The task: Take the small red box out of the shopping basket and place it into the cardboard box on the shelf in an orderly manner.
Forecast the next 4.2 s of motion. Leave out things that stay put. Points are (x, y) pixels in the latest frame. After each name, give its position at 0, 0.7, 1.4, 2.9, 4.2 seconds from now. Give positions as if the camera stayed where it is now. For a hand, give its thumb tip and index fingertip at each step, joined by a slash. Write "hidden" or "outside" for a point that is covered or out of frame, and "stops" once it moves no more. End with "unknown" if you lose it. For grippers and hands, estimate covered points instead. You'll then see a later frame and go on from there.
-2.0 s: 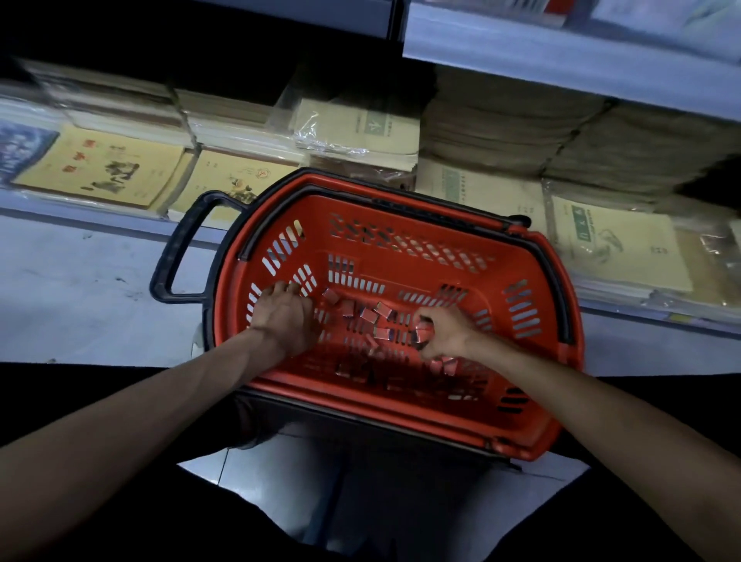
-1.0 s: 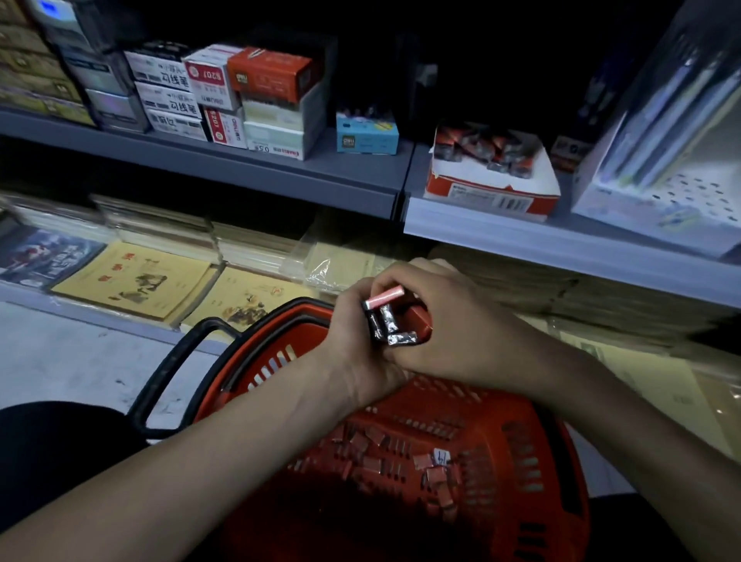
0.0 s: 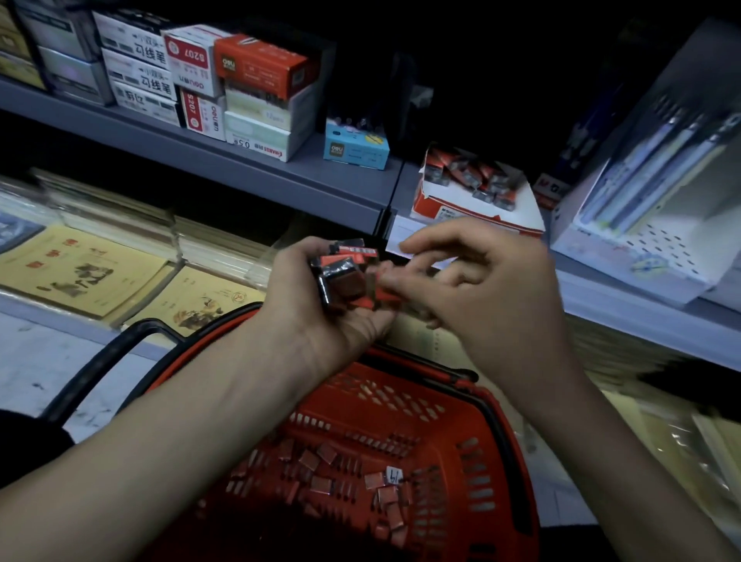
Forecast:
bunch of small red boxes: (347, 279) (344, 237) (373, 270) (364, 279) (228, 393)
left hand: (351, 243)/(388, 249) (359, 193)/(374, 211) (397, 222)/(413, 221) (382, 239)/(409, 248) (260, 353)/(272, 362)
right hand: (388, 275)/(407, 252) (443, 142)/(433, 147) (410, 215)/(406, 217) (482, 175)/(481, 163) (312, 401)/(303, 407)

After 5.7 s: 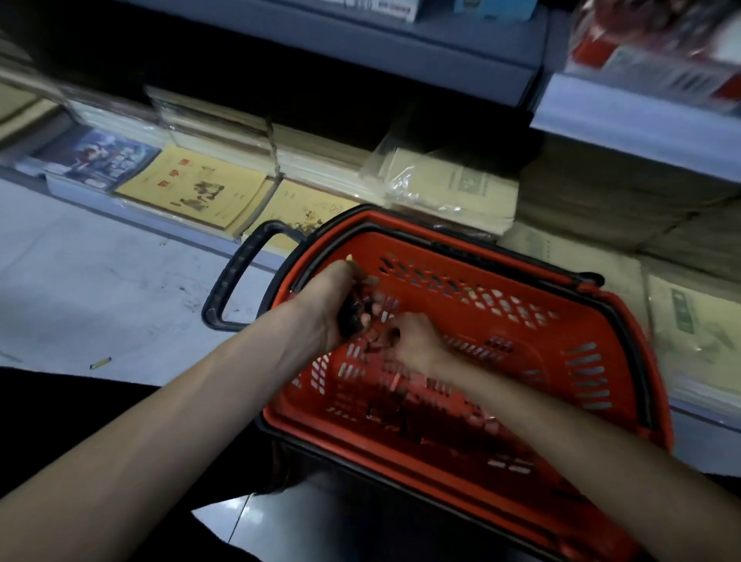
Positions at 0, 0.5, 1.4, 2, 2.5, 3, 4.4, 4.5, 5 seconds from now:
bunch of small red boxes: (357, 313) (525, 198) (527, 153) (511, 137) (541, 134) (518, 133) hidden hidden hidden
small red box: hidden (560, 229) (707, 97) outside hidden hidden hidden hidden hidden
small red box: hidden hidden (587, 107) (593, 66) (632, 39) (635, 6) hidden hidden hidden
small red box: hidden hidden hidden hidden hidden hidden (610, 86) (629, 81) (690, 24)
small red box: hidden hidden hidden hidden hidden hidden (570, 140) (565, 142) (596, 100)
left hand: (367, 277)/(377, 280) (575, 198)/(550, 193) (594, 85)/(570, 107) (597, 39)/(572, 69) (604, 36)/(613, 36) (549, 86)/(572, 84) (597, 90)/(593, 75) (583, 110)/(599, 88) (597, 81)/(586, 83)
right hand: (383, 350)/(388, 343) (534, 249)/(545, 235) (708, 111)/(726, 75) (657, 12)/outside (657, 34)/(654, 20) outside (611, 102)/(620, 79) (622, 107)/(642, 76) (712, 28)/(702, 11)

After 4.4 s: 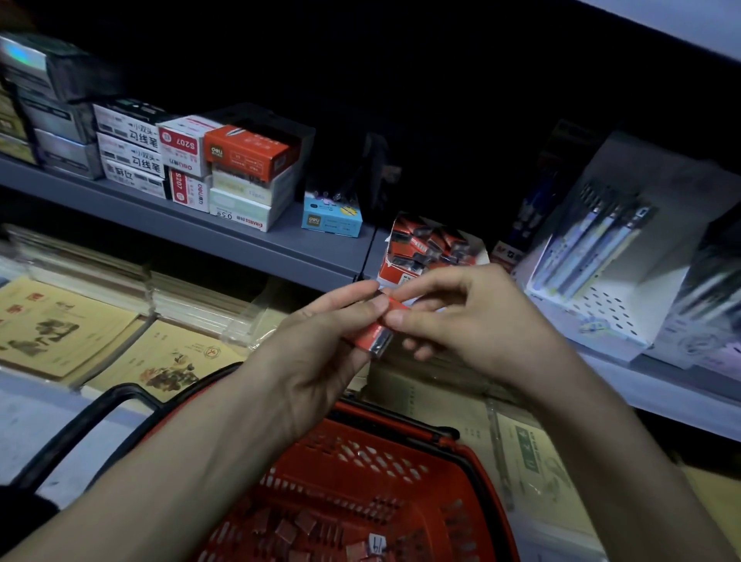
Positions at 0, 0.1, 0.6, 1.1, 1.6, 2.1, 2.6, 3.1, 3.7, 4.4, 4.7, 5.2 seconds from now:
small red box: (391, 306) (401, 305) (453, 257) hidden hidden hidden hidden hidden hidden hidden hidden hidden
small red box: (373, 338) (372, 338) (387, 312) (394, 290) (424, 265) (486, 250) hidden hidden hidden hidden hidden hidden
left hand: (384, 307)/(386, 293) (380, 317)/(391, 301) (382, 303)/(383, 296) (391, 289)/(397, 289) (381, 286)/(387, 282) (370, 302)/(377, 282) (318, 458)/(334, 391) outside/(211, 524) outside outside/(187, 552) outside/(192, 550) outside/(193, 552)
right hand: (388, 321)/(395, 304) (399, 322)/(409, 303) (465, 262)/(458, 251) (422, 273)/(412, 277) (455, 259)/(449, 244) (489, 250)/(473, 230) (396, 481)/(396, 426) outside outside outside outside outside

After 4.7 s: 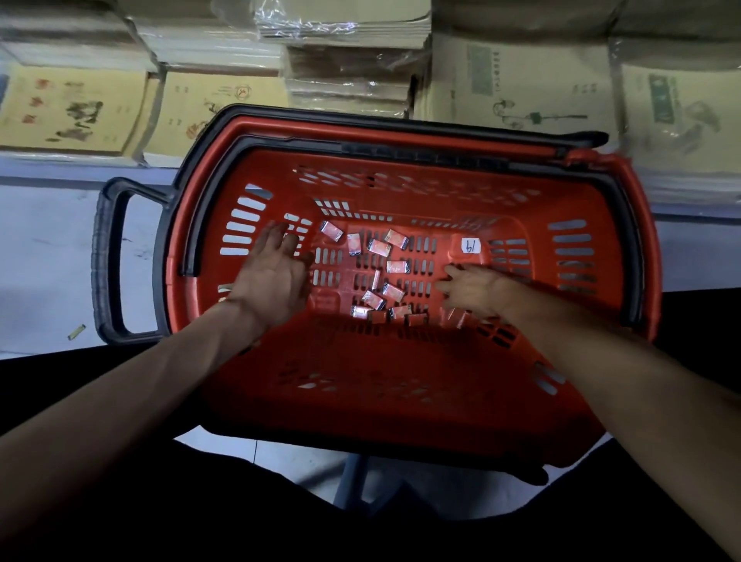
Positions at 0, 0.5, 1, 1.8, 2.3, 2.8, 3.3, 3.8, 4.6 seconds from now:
bunch of small red boxes: hidden hidden hidden (356, 222) (329, 247) (335, 260) (323, 278) (325, 282) (323, 273)
left hand: (310, 284)/(304, 257) (314, 282)/(305, 258) (316, 283)/(310, 259) (328, 201)/(359, 234) (333, 214)/(352, 234) (343, 232)/(348, 236) (332, 255)/(337, 259) (335, 258)/(339, 261) (331, 249)/(334, 252)
right hand: (475, 310)/(447, 307) (476, 308)/(460, 310) (470, 301)/(467, 290) (351, 238)/(343, 215) (316, 279)/(326, 226) (415, 216)/(404, 208) (457, 285)/(461, 259) (409, 277)/(380, 235) (405, 270)/(360, 254)

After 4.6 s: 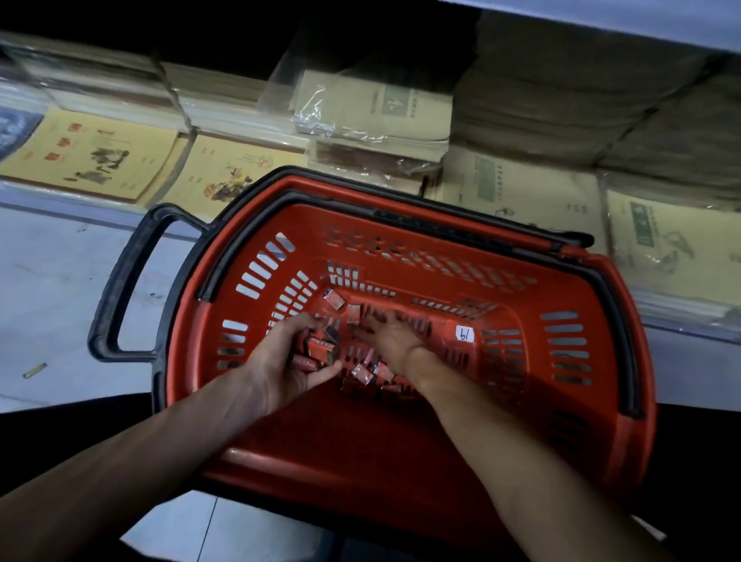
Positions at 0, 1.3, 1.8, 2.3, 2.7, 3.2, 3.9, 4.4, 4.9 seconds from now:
bunch of small red boxes: (317, 350) (320, 340) (339, 250) (364, 161) (404, 25) (403, 28) outside outside (468, 22)
left hand: (329, 326)/(332, 329) (336, 312)/(338, 317) (335, 207)/(354, 218) (384, 75)/(427, 32) (397, 14)/outside outside outside outside outside
right hand: (397, 348)/(354, 325) (399, 329)/(386, 325) (377, 205)/(374, 194) (381, 76)/(355, 74) outside outside outside outside outside

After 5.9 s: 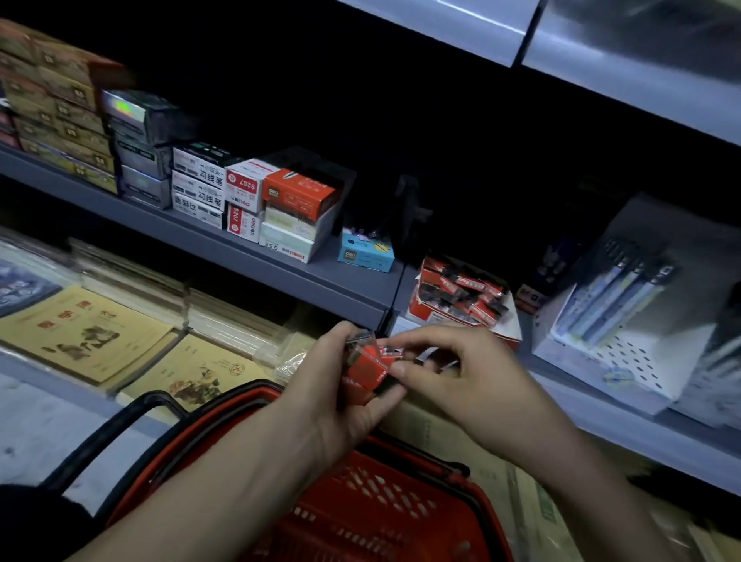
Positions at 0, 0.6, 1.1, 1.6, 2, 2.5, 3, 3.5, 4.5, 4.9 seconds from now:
bunch of small red boxes: (365, 371) (370, 381) (368, 376) (381, 396) (373, 382) (386, 390) (353, 381) (359, 378) hidden hidden
small red box: (390, 353) (480, 285) (450, 273) (450, 273) (450, 273) (450, 273) (450, 273) (450, 273) hidden hidden
small red box: hidden hidden hidden (408, 360) (477, 287) hidden hidden hidden hidden hidden
small red box: hidden hidden hidden hidden (388, 365) (420, 350) (468, 284) hidden hidden hidden
small red box: hidden hidden hidden hidden hidden hidden hidden hidden (442, 364) (473, 289)
small red box: hidden hidden hidden hidden hidden hidden hidden hidden (415, 411) (391, 393)
left hand: (382, 335)/(399, 345) (389, 343)/(405, 359) (387, 333)/(398, 359) (391, 331)/(418, 371) (392, 349)/(409, 351) (413, 329)/(427, 349) (359, 322)/(390, 349) (350, 323)/(399, 348) (443, 330)/(464, 385) (405, 385)/(426, 372)
right hand: (395, 360)/(383, 345) (497, 279)/(493, 268) (485, 264)/(461, 249) (427, 341)/(426, 333) (500, 285)/(490, 281) (431, 349)/(433, 332) (493, 287)/(471, 263) (372, 405)/(374, 386) (452, 343)/(440, 343) (475, 294)/(471, 287)

